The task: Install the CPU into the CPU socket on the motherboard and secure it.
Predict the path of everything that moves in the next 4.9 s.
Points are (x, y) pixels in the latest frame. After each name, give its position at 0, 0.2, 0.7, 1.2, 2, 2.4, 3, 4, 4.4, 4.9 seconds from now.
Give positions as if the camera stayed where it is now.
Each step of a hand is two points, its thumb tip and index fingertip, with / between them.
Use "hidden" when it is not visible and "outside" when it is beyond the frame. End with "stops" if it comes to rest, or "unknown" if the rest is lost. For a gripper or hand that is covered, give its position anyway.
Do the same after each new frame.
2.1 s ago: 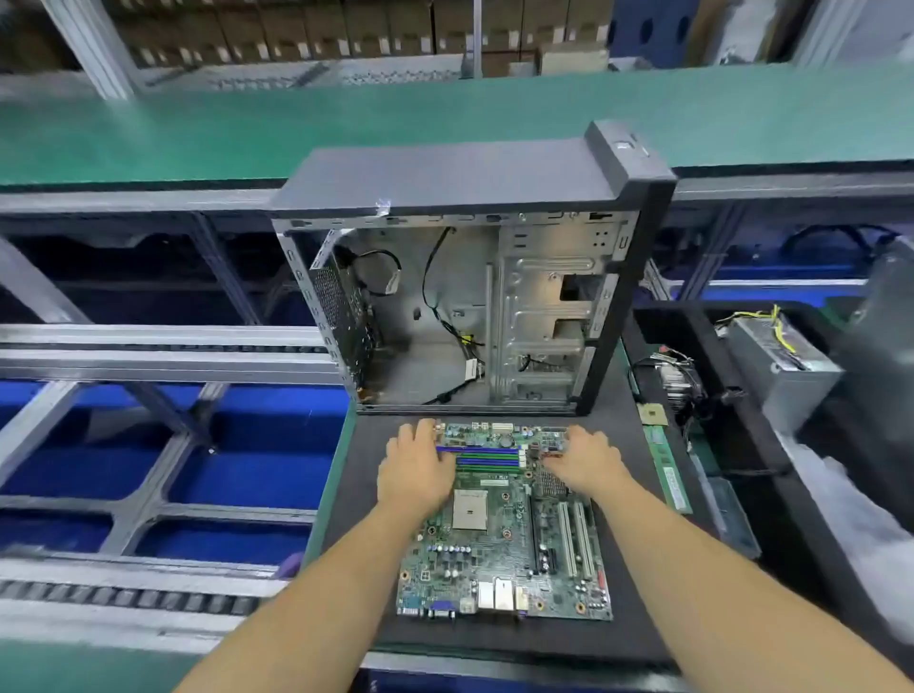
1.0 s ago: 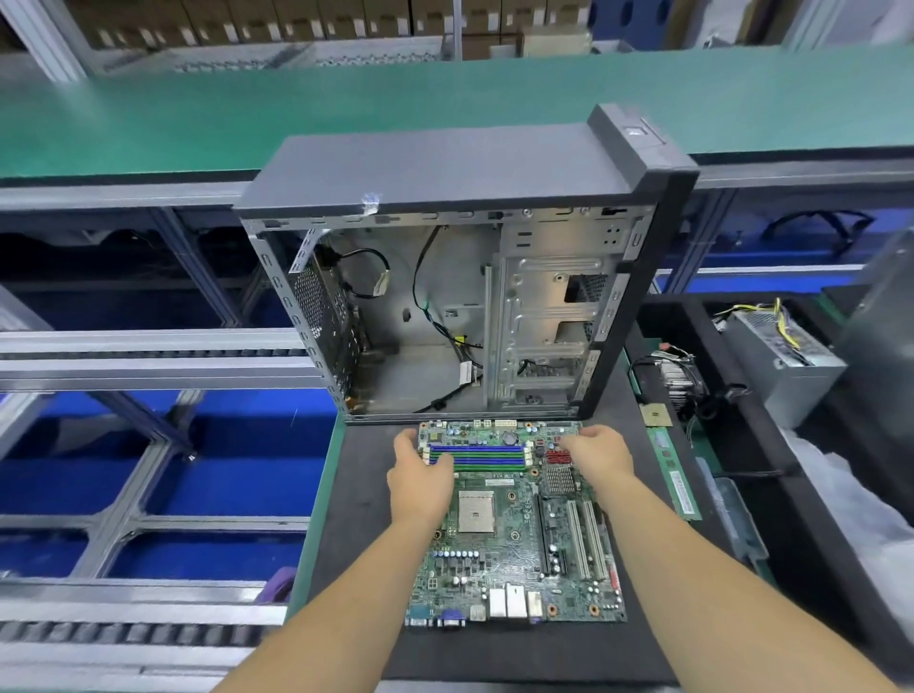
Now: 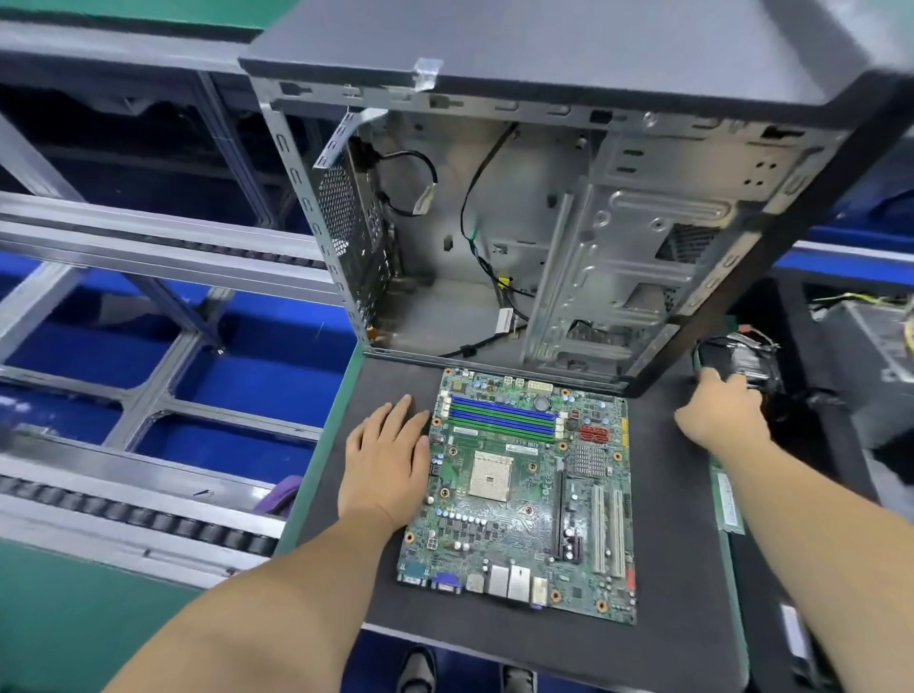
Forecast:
square CPU chip: hidden hidden hidden (599, 428) (537, 479) (525, 464) (515, 460) (514, 454) (517, 446) (519, 453)
left hand: (419, 436)/(422, 411) (418, 438)/(422, 412) (421, 437)/(423, 412) (421, 438)/(423, 414) (424, 438)/(427, 416) (503, 416)/(513, 415) (510, 491)/(539, 420) (503, 475)/(523, 452) (499, 455)/(504, 447) (490, 453)/(505, 450)
right hand: (691, 412)/(706, 389) (714, 411)/(709, 387) (725, 414)/(736, 414) (605, 442)/(595, 438) (545, 465)/(532, 461) (520, 446)/(526, 434) (502, 482)/(507, 412) (531, 438)/(536, 398) (519, 446)/(523, 428) (511, 468)/(524, 461)

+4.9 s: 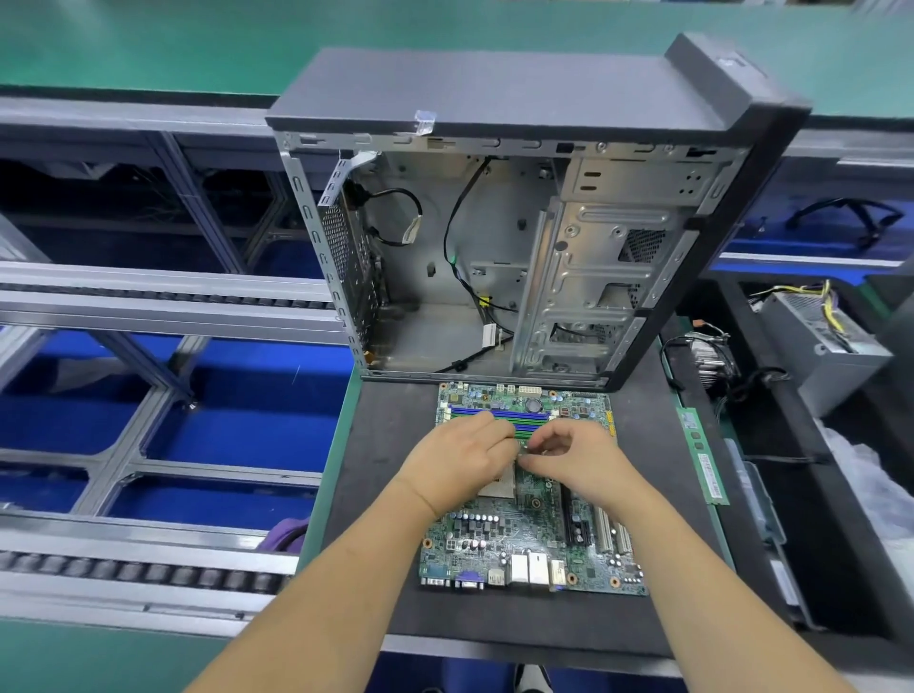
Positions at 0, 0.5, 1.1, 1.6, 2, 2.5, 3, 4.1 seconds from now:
square CPU chip: (520, 450) (501, 466) (491, 468) (493, 473) stops
left hand: (494, 453)/(507, 447) (511, 485)/(505, 451) (498, 485)/(494, 453) (495, 490)/(497, 459) (504, 492)/(503, 459) (503, 496)/(501, 454) (503, 500)/(500, 453) (493, 491)/(491, 454)
right hand: (515, 464)/(526, 455) (504, 487)/(510, 466) (503, 500)/(511, 468) (517, 475)/(525, 483) (524, 430)/(532, 435) (523, 434)/(527, 444) (522, 441)/(542, 478) (500, 492)/(494, 461)

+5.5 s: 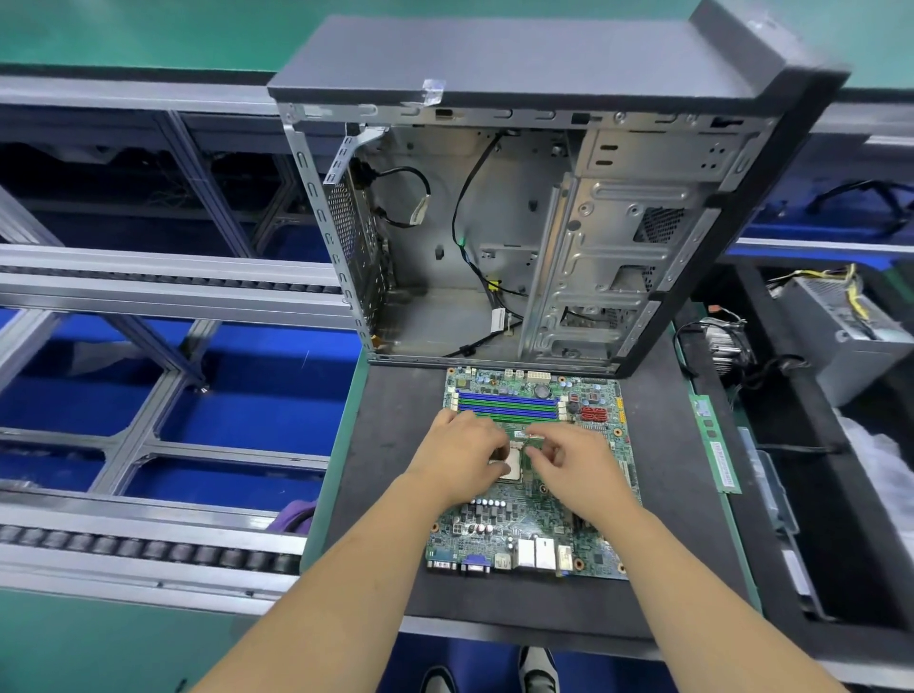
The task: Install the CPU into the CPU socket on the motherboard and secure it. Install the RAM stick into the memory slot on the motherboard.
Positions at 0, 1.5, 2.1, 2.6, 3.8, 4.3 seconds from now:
green RAM stick: (714, 443) (714, 443) (714, 443) (714, 426) (495, 383) (496, 387)
left hand: (511, 460)/(505, 452) (513, 465)/(504, 464) (512, 461)/(505, 465) (609, 418)/(617, 400) (452, 381)/(455, 394) (448, 382)/(455, 396)
right hand: (527, 452)/(518, 431) (512, 494)/(534, 485) (531, 461)/(535, 472) (704, 449)/(711, 440) (512, 380)/(497, 375) (511, 387)/(494, 381)

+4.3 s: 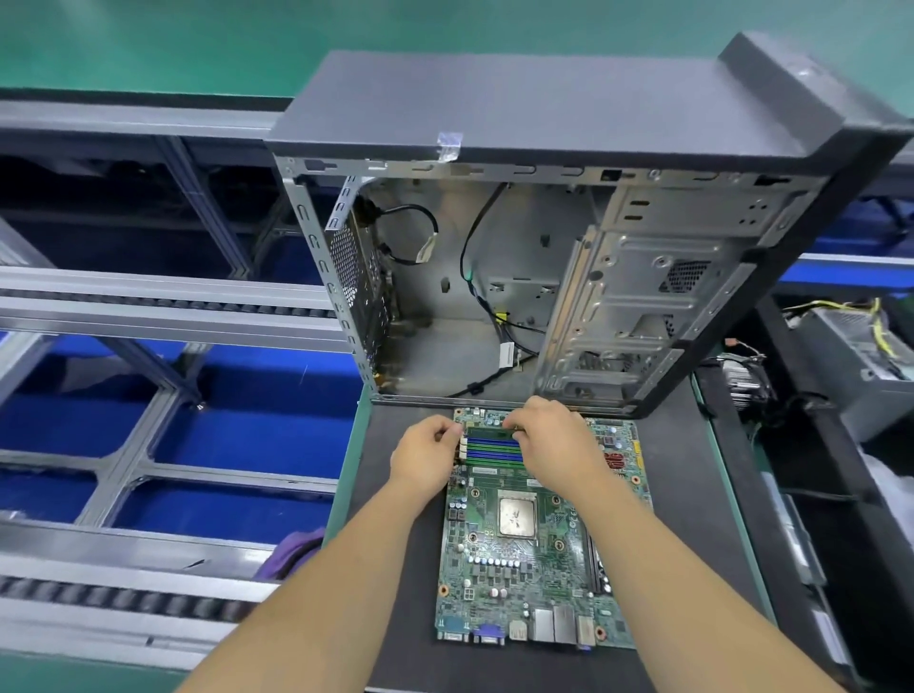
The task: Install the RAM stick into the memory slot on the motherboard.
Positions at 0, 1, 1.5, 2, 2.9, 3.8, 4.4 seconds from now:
left hand: (455, 424)/(463, 438) (496, 424)/(496, 426) (488, 422)/(490, 427) (486, 424)/(451, 413) (501, 424)/(444, 414) (501, 425)/(446, 411) (473, 452)/(458, 437)
right hand: (522, 429)/(504, 421) (545, 436)/(535, 417) (557, 435)/(554, 445) (544, 436)/(596, 444) (504, 432)/(561, 426) (507, 428)/(564, 432) (568, 462)/(588, 476)

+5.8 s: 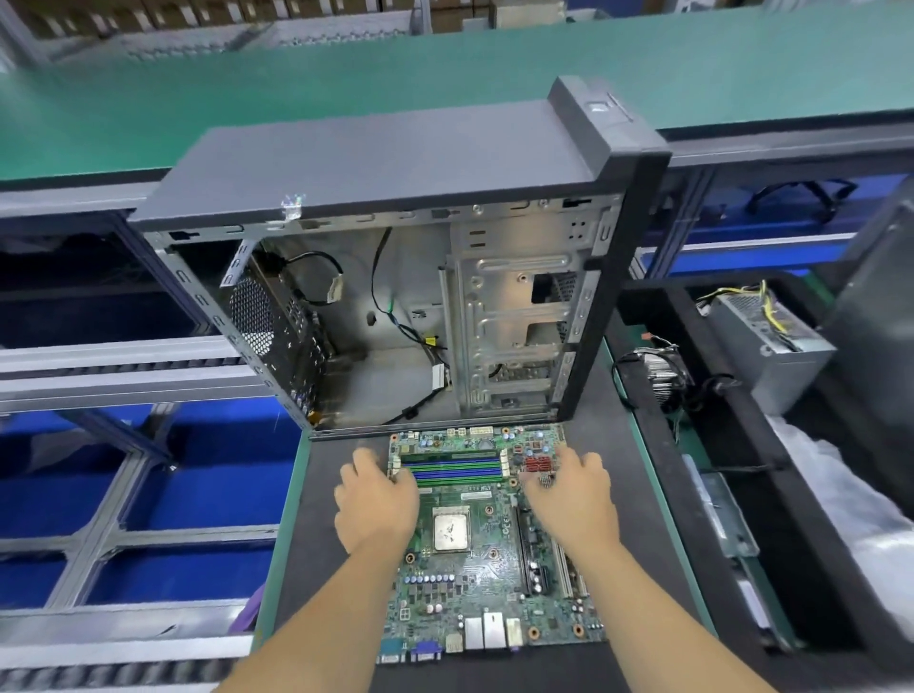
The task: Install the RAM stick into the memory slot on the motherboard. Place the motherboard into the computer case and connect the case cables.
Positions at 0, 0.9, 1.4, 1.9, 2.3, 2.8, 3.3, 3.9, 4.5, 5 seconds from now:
green motherboard: (484, 536) (494, 551) (665, 526) (796, 510) (800, 509) (775, 473) stops
open black computer case: (421, 279) (421, 279) (421, 279) (421, 279) (421, 279) (421, 279) (436, 284) (431, 309) (451, 393) (448, 382)
left hand: (397, 474)/(381, 466) (405, 502)/(388, 501) (571, 474)/(541, 468) (705, 460)/(671, 455) (710, 463)/(673, 445) (602, 415)/(587, 400) (316, 380)/(285, 414) (247, 341)/(267, 362) (272, 361)/(277, 393) (306, 351)/(298, 373)
right hand: (523, 472)/(555, 451) (554, 516)/(575, 495) (728, 455)/(731, 472) (865, 456)/(869, 471) (856, 471)/(867, 481) (668, 399)/(683, 368) (540, 351)/(577, 341) (576, 300)/(579, 336) (593, 334)/(624, 379) (574, 337)/(615, 367)

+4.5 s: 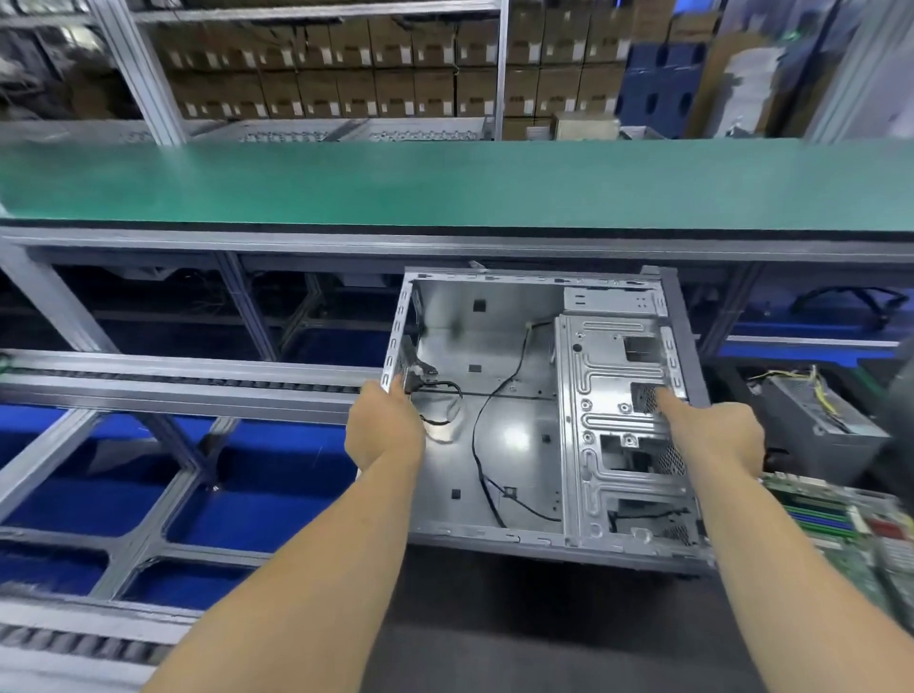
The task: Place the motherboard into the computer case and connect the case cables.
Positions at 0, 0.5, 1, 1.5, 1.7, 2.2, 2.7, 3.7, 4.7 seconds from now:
open black computer case: (543, 417) (534, 420) (532, 408) (537, 405) (536, 403) (518, 407) (505, 416) (528, 430) (529, 436)
left hand: (388, 378)/(386, 406) (406, 377)/(394, 395) (405, 392)/(391, 370) (456, 389)/(433, 414) (451, 388)/(432, 416) (481, 402)/(466, 420) (509, 454)/(496, 458) (546, 477)/(530, 498) (501, 461)/(517, 459)
right hand: (659, 388)/(686, 432) (638, 392)/(676, 424) (623, 353)/(650, 387) (512, 419)/(530, 451) (524, 418)/(536, 444) (580, 421)/(598, 383) (613, 417)/(603, 368) (650, 416)/(665, 380) (587, 453)/(575, 456)

